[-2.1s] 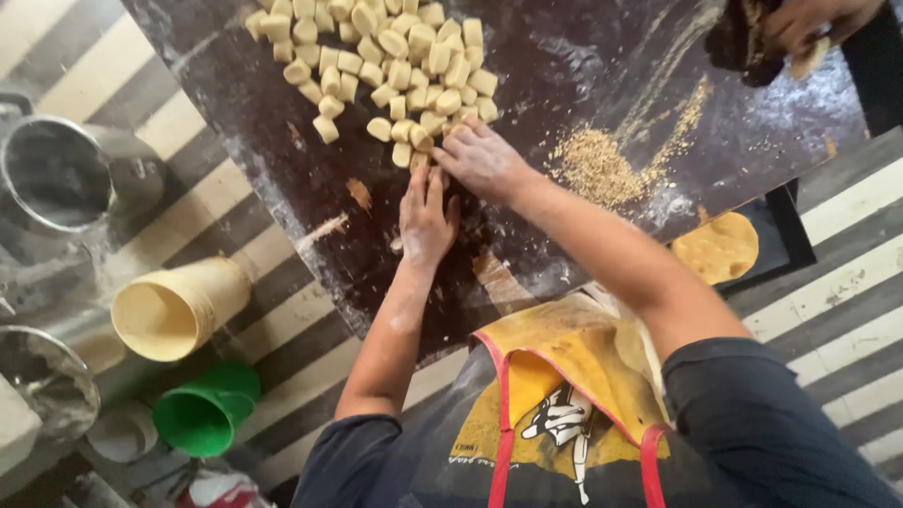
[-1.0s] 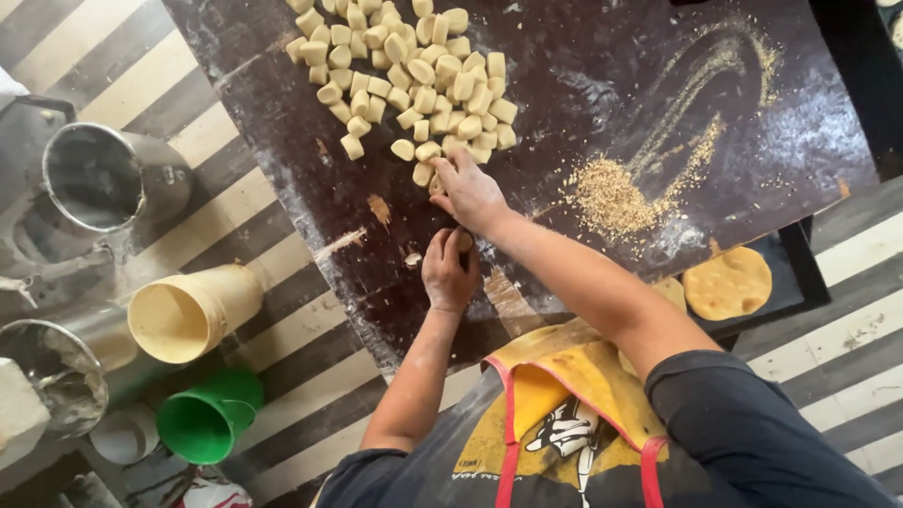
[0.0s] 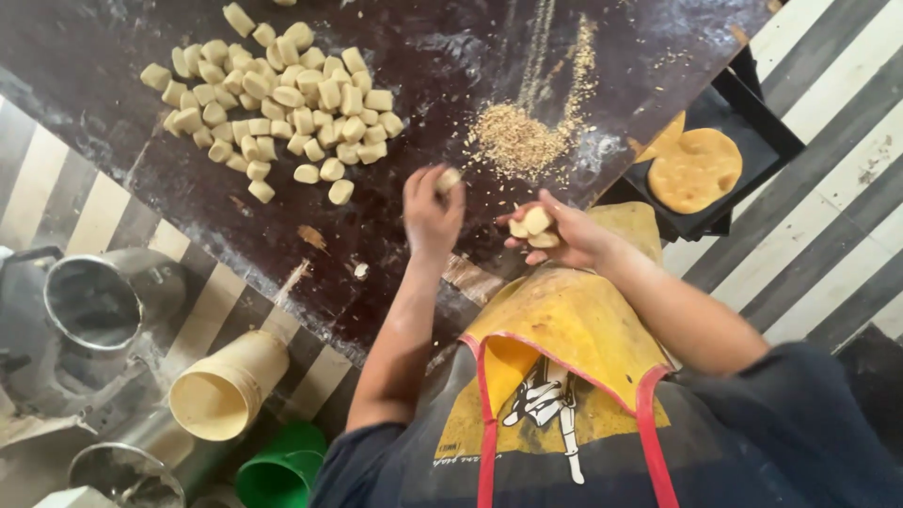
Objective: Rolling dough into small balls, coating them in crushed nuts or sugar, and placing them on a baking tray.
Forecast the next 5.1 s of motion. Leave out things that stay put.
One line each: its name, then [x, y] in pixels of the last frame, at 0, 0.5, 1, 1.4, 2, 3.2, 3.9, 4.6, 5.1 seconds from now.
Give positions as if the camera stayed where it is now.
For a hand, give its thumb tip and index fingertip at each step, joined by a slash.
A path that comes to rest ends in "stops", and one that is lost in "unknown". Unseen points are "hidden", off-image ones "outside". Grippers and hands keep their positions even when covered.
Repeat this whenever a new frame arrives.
pale dough piece: [447, 181] [474, 194] [450, 196] [441, 208] [532, 238] [658, 7] stops
pale dough piece: [536, 220] [604, 231] [614, 233] [624, 243] [619, 250] [493, 173] [448, 201] [430, 201] [423, 214]
pale dough piece: [519, 227] [578, 234] [591, 252] [584, 259] [586, 261] [562, 246] [570, 239] stops
pale dough piece: [543, 240] [588, 257] [596, 264] hidden hidden [577, 261] [580, 254] [582, 260] [583, 264]
left hand: [457, 183]/[441, 167] [467, 194]/[454, 174] [445, 134]/[411, 104] [425, 155]/[408, 131] [504, 228]/[510, 212] [488, 172]/[476, 149] [447, 145]/[413, 113] [417, 145]/[388, 115] [411, 214]/[394, 205]
right hand: [545, 189]/[517, 214] [609, 224]/[578, 212] [633, 216]/[587, 226] [607, 233]/[579, 223] [601, 240]/[590, 225] [571, 238]/[561, 233] [577, 233]/[566, 228] [578, 241]/[570, 231] [569, 240]/[564, 233]

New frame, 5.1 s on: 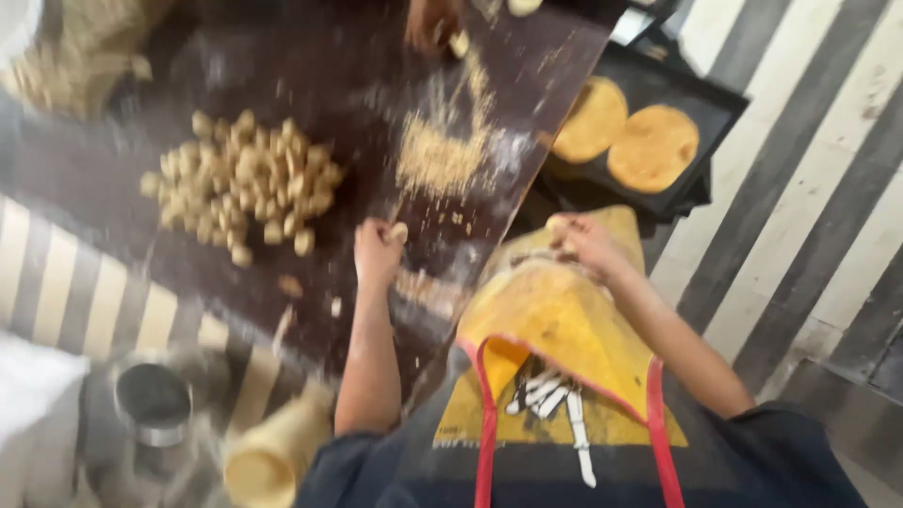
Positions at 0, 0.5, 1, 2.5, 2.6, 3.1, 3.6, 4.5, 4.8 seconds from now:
pale dough piece: [398, 231] [573, 16] stops
pale dough piece: [557, 224] [563, 223] [473, 152] [407, 233] [405, 235] [402, 243] [514, 186] [598, 17] [598, 17]
pale dough piece: [573, 247] [574, 250] [566, 246] [562, 233] [563, 234] [567, 227] [574, 227] [466, 146] [415, 225]
left hand: [402, 237]/[386, 232] [547, 165]/[544, 132] [491, 165]/[479, 144] [407, 193]/[378, 170] [391, 189]/[359, 171] [403, 238]/[382, 226] [511, 184]/[514, 169] [473, 153]/[463, 135] [426, 227]/[409, 215]
right hand: [556, 228]/[553, 222] [565, 220]/[556, 226] [558, 221]/[550, 218] [574, 218]/[557, 216] [574, 218]/[558, 216] [575, 215]/[564, 206] [580, 219]/[568, 215] [554, 220]/[546, 206] [575, 211]/[567, 204]

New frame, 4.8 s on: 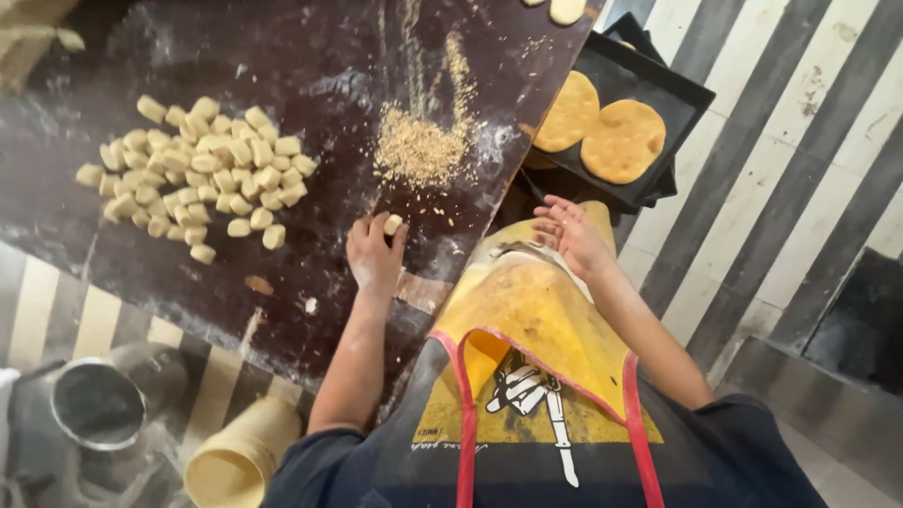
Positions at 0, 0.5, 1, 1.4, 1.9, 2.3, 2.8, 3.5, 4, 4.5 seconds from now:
pale dough piece: [392, 224] [407, 221] [404, 217] [408, 216] [448, 227] [500, 135] [499, 30] stops
pale dough piece: hidden hidden hidden hidden hidden hidden hidden [297, 206] [310, 216] [317, 222]
pale dough piece: hidden hidden hidden hidden hidden hidden hidden [308, 177] [327, 195] [393, 190]
left hand: [403, 226]/[386, 214] [403, 173]/[367, 150] [396, 167]/[353, 146] [407, 215]/[383, 194] [443, 226]/[434, 210] [446, 214]/[439, 204] [335, 196]/[300, 179] [336, 204]/[308, 201] [339, 224]/[313, 209] [343, 227]/[321, 209]
right hand: [555, 208]/[547, 200] [548, 206]/[540, 198] [555, 211]/[548, 204] [547, 209]/[541, 199] [471, 218]/[462, 203] [510, 125]/[505, 110] [360, 180]/[345, 149] [311, 193]/[305, 163] [336, 206]/[314, 194] [399, 181]/[385, 181]

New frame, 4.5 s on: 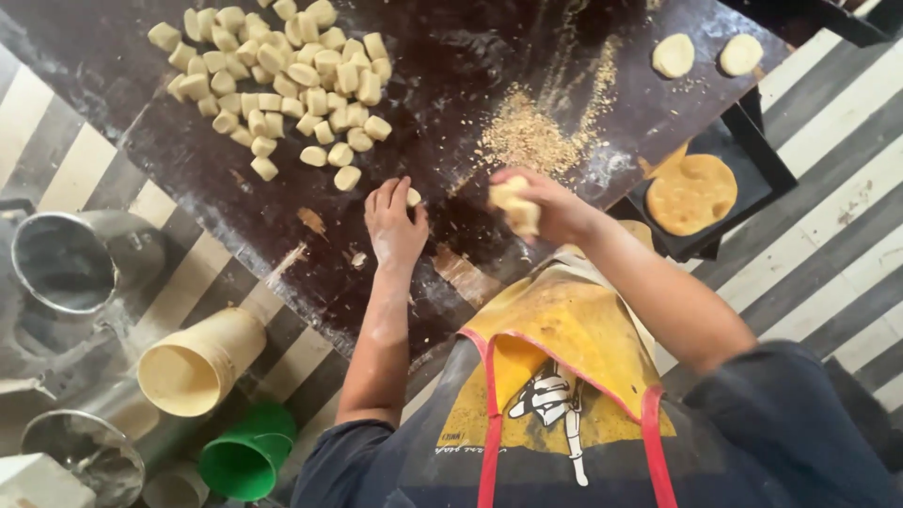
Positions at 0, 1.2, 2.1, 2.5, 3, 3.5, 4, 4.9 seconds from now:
pale dough piece: [412, 198] [456, 204] [455, 205] [453, 206] [560, 212] [738, 67] hidden hidden
pale dough piece: [504, 195] [614, 265] [619, 268] [626, 266] [638, 272] [628, 265] [465, 193] [450, 203]
pale dough piece: [518, 189] [627, 264] [632, 270] [640, 269] [646, 280] [627, 271] [610, 268] [613, 263]
pale dough piece: [523, 217] [623, 289] [623, 299] [627, 297] [629, 305] [614, 306] [607, 294] [606, 294]
left hand: [419, 203]/[405, 177] [463, 204]/[438, 177] [446, 141]/[418, 112] [442, 185]/[421, 160] [554, 203]/[555, 184] [622, 283]/[636, 255] [475, 197]/[464, 171] [455, 214]/[440, 182]
right hand: [519, 190]/[496, 180] [635, 265]/[613, 249] [629, 276]/[614, 248] [639, 273]/[623, 246] [641, 282]/[639, 255] [623, 267]/[600, 256] [621, 256]/[609, 246] [616, 268]/[610, 243]

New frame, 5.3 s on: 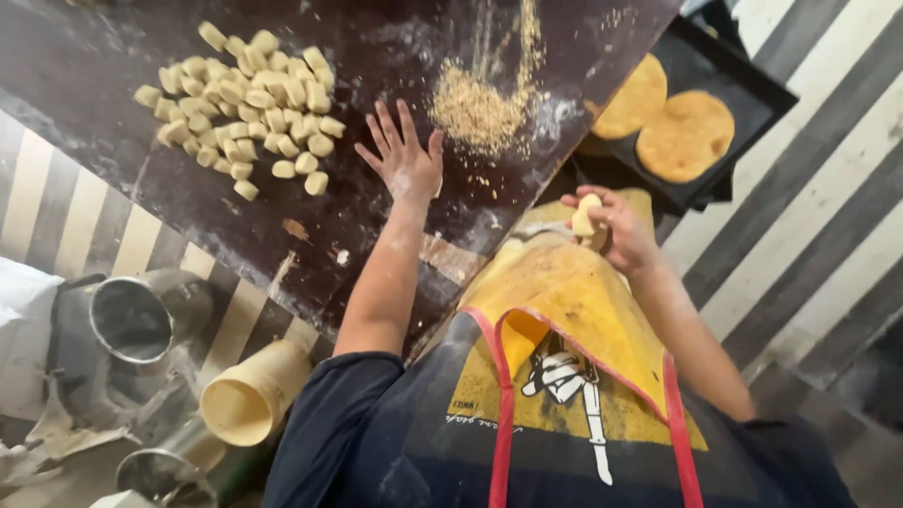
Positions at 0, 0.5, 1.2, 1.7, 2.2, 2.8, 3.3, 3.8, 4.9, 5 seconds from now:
pale dough piece: [433, 185] [421, 180] [498, 183] outside hidden hidden hidden hidden hidden hidden
pale dough piece: [590, 205] [609, 199] [597, 204] [577, 205] [471, 138] [440, 178] [434, 181] [431, 182] outside hidden
pale dough piece: [583, 223] [602, 218] [596, 227] [583, 222] [571, 218] [571, 209] [577, 215] [587, 211] [507, 133] [500, 129]
left hand: [439, 129]/[399, 98] [412, 128]/[374, 104] [495, 181]/[498, 164] [580, 222]/[591, 193] [477, 141]/[472, 124] [450, 126]/[420, 97] [440, 128]/[398, 100] [410, 160]/[401, 149] [514, 137]/[505, 118] [505, 134]/[504, 115]
right hand: [592, 207]/[582, 190] [614, 195]/[604, 188] [604, 205]/[595, 194] [581, 209]/[572, 205] [574, 203]/[563, 202] [576, 214]/[563, 198] [580, 210]/[567, 210] [600, 202]/[585, 196] [584, 201]/[575, 189] [581, 201]/[572, 194]

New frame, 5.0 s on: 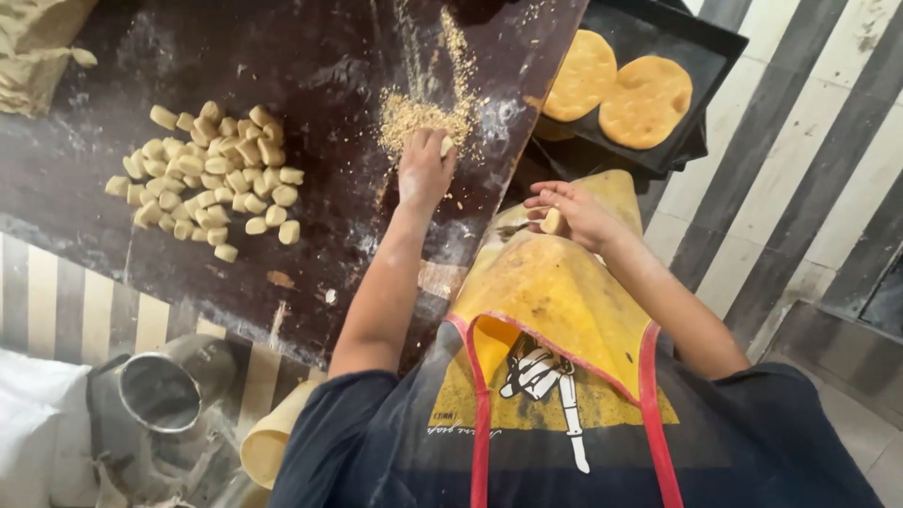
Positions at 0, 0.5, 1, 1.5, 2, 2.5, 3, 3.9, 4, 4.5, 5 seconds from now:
pale dough piece: [446, 145] [394, 206] [407, 205] [399, 205] [503, 78] hidden hidden hidden hidden hidden hidden
pale dough piece: [553, 220] [548, 213] [542, 207] [555, 210] [564, 211] [484, 187] [414, 211] [364, 214] [342, 228] [352, 220] [455, 231]
left hand: [451, 148]/[445, 131] [408, 190]/[380, 173] [400, 155]/[364, 137] [399, 209]/[379, 201] [493, 102]/[485, 75] [495, 192]/[481, 170] [423, 205]/[405, 195] [345, 173]/[322, 160] [305, 193]/[312, 189] [347, 223]/[326, 221] [452, 240]/[445, 216]
right hand: [543, 194]/[535, 189] [548, 198]/[538, 196] [541, 210]/[538, 196] [550, 208]/[547, 193] [563, 203]/[557, 194] [527, 202]/[522, 183] [551, 212]/[547, 203] [560, 224]/[559, 216] [573, 224]/[571, 217] [587, 230]/[588, 223] [526, 226]/[518, 218]

